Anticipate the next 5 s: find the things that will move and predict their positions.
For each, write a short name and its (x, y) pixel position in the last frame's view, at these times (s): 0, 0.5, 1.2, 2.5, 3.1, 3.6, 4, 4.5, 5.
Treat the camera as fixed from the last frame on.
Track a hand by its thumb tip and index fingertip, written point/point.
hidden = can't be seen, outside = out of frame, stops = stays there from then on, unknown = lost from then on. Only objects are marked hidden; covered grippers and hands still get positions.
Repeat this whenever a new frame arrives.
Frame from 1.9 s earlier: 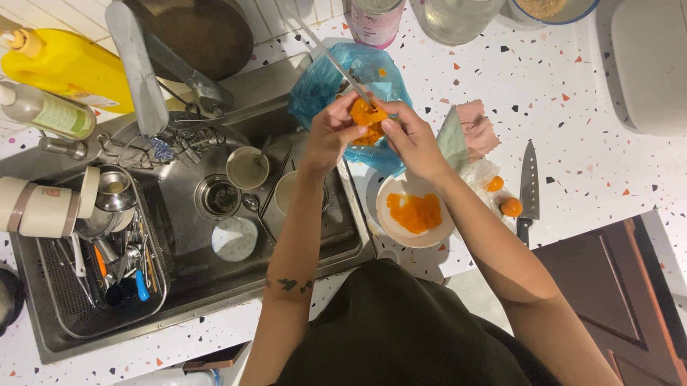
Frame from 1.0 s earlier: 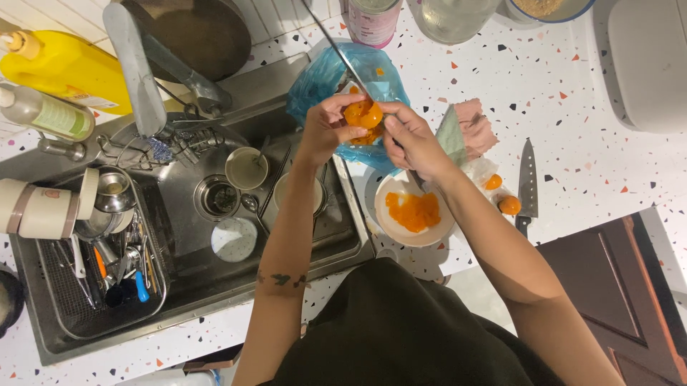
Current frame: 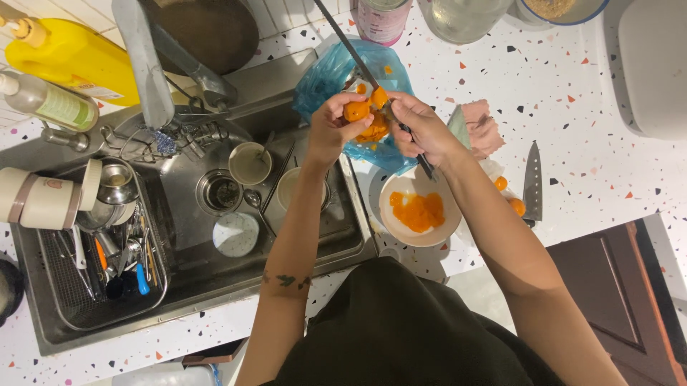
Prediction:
long narrow knife with black handle: (372, 81) (369, 87) (343, 112) (362, 84) (349, 105) (345, 107) (343, 100) (354, 99) (349, 98)
left hand: (373, 124)/(363, 97) (369, 122)/(351, 90) (370, 125)/(357, 101) (369, 126)/(357, 98) (360, 118)/(345, 88) (360, 119)/(344, 91) (360, 121)/(345, 93) stops
right hand: (400, 100)/(385, 93) (386, 113)/(378, 100) (369, 133)/(359, 101) (383, 105)/(372, 91) (375, 127)/(367, 101) (369, 128)/(361, 99) (366, 126)/(358, 101) (377, 118)/(365, 105) (375, 123)/(369, 103)

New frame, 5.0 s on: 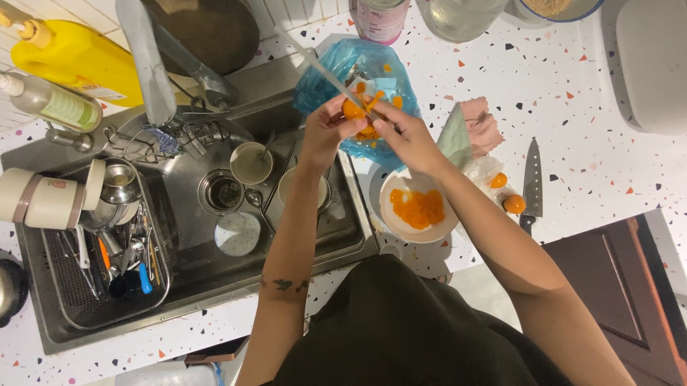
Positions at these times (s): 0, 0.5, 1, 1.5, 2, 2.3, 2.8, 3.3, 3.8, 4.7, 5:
long narrow knife with black handle: (351, 96) (346, 98) (346, 100) (361, 94) (359, 101) (355, 101) (381, 98) (376, 97) (337, 113) (371, 107) (357, 101)
left hand: (362, 123)/(350, 91) (362, 125)/(350, 95) (357, 130)/(349, 103) (360, 127)/(350, 97) (359, 117)/(347, 93) (358, 119)/(347, 99) (358, 124)/(344, 96) (359, 123)/(343, 98) (363, 123)/(350, 103) (358, 129)/(347, 105) (352, 119)/(344, 100)
right hand: (376, 121)/(370, 101) (372, 123)/(364, 103) (375, 124)/(368, 105) (384, 110)/(374, 107) (377, 113)/(381, 126) (377, 115)/(379, 124) (390, 96)/(384, 114) (386, 103)/(396, 112) (369, 129)/(356, 103) (379, 103)/(365, 96) (375, 112)/(369, 98)

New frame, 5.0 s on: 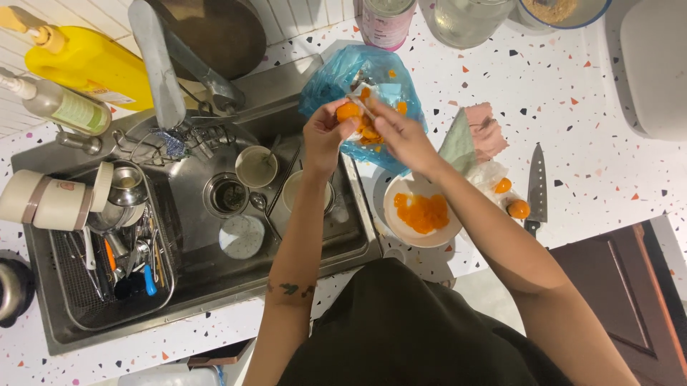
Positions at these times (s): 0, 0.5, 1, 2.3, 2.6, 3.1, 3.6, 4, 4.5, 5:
long narrow knife with black handle: (359, 104) (338, 103) (354, 100) (331, 105) (335, 102) (346, 101) (360, 95) (379, 96) (335, 100) (336, 100)
small orange persimmon: (348, 113) (345, 115) (347, 114) (344, 107) (345, 107) (340, 110) (340, 111) (335, 105) (346, 104) (350, 104)
left hand: (354, 122)/(346, 103) (354, 123)/(343, 115) (350, 126)/(341, 104) (346, 117)/(335, 99) (351, 116)/(339, 97) (346, 119)/(335, 97) (344, 123)/(334, 97) (332, 112)/(327, 92) (338, 110)/(338, 99) (341, 111)/(342, 106)
right hand: (376, 115)/(371, 101) (367, 127)/(354, 104) (376, 115)/(361, 104) (362, 133)/(351, 103) (364, 128)/(355, 99) (370, 120)/(357, 102) (378, 106)/(365, 102) (383, 105)/(387, 99) (361, 127)/(356, 92) (361, 126)/(357, 97)

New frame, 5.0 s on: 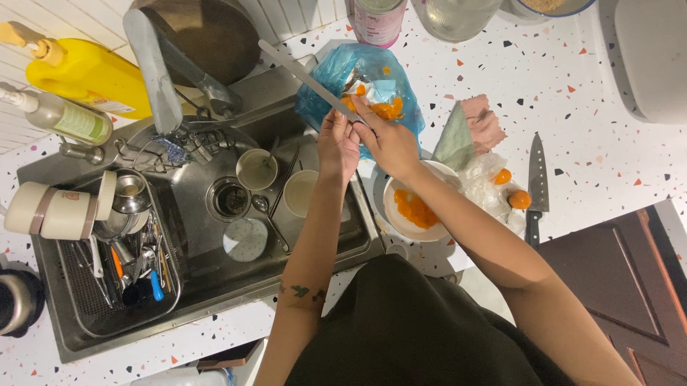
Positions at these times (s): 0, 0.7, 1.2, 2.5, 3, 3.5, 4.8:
long narrow knife with black handle: (333, 101) (350, 96) (331, 101) (378, 106) (373, 168) (386, 201) (388, 204)
small orange persimmon: (348, 105) (343, 108) (348, 109) (344, 132) (386, 176) (392, 202) (391, 202)
left hand: (339, 111)/(340, 107) (333, 108)/(337, 94) (335, 114)/(340, 102) (338, 143)/(337, 121) (385, 185)/(388, 164) (389, 209)/(395, 200) (388, 207)/(393, 194)
right hand: (359, 127)/(354, 98) (367, 107)/(352, 105) (360, 124)/(355, 94) (381, 110)/(375, 101) (396, 207)/(394, 178) (394, 240)/(400, 216) (392, 235)/(398, 214)

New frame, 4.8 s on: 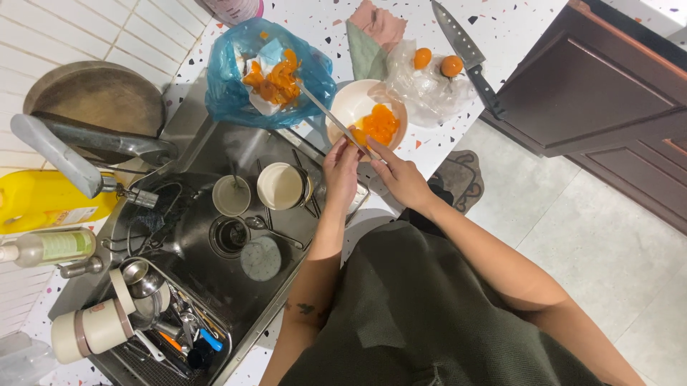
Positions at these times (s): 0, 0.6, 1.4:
long narrow knife with black handle: (353, 138) (346, 138) (341, 124)
left hand: (357, 143)/(355, 129) (352, 140)/(348, 128) (346, 141)/(339, 128)
right hand: (374, 161)/(369, 142) (369, 162)/(364, 142) (365, 148)/(361, 132)

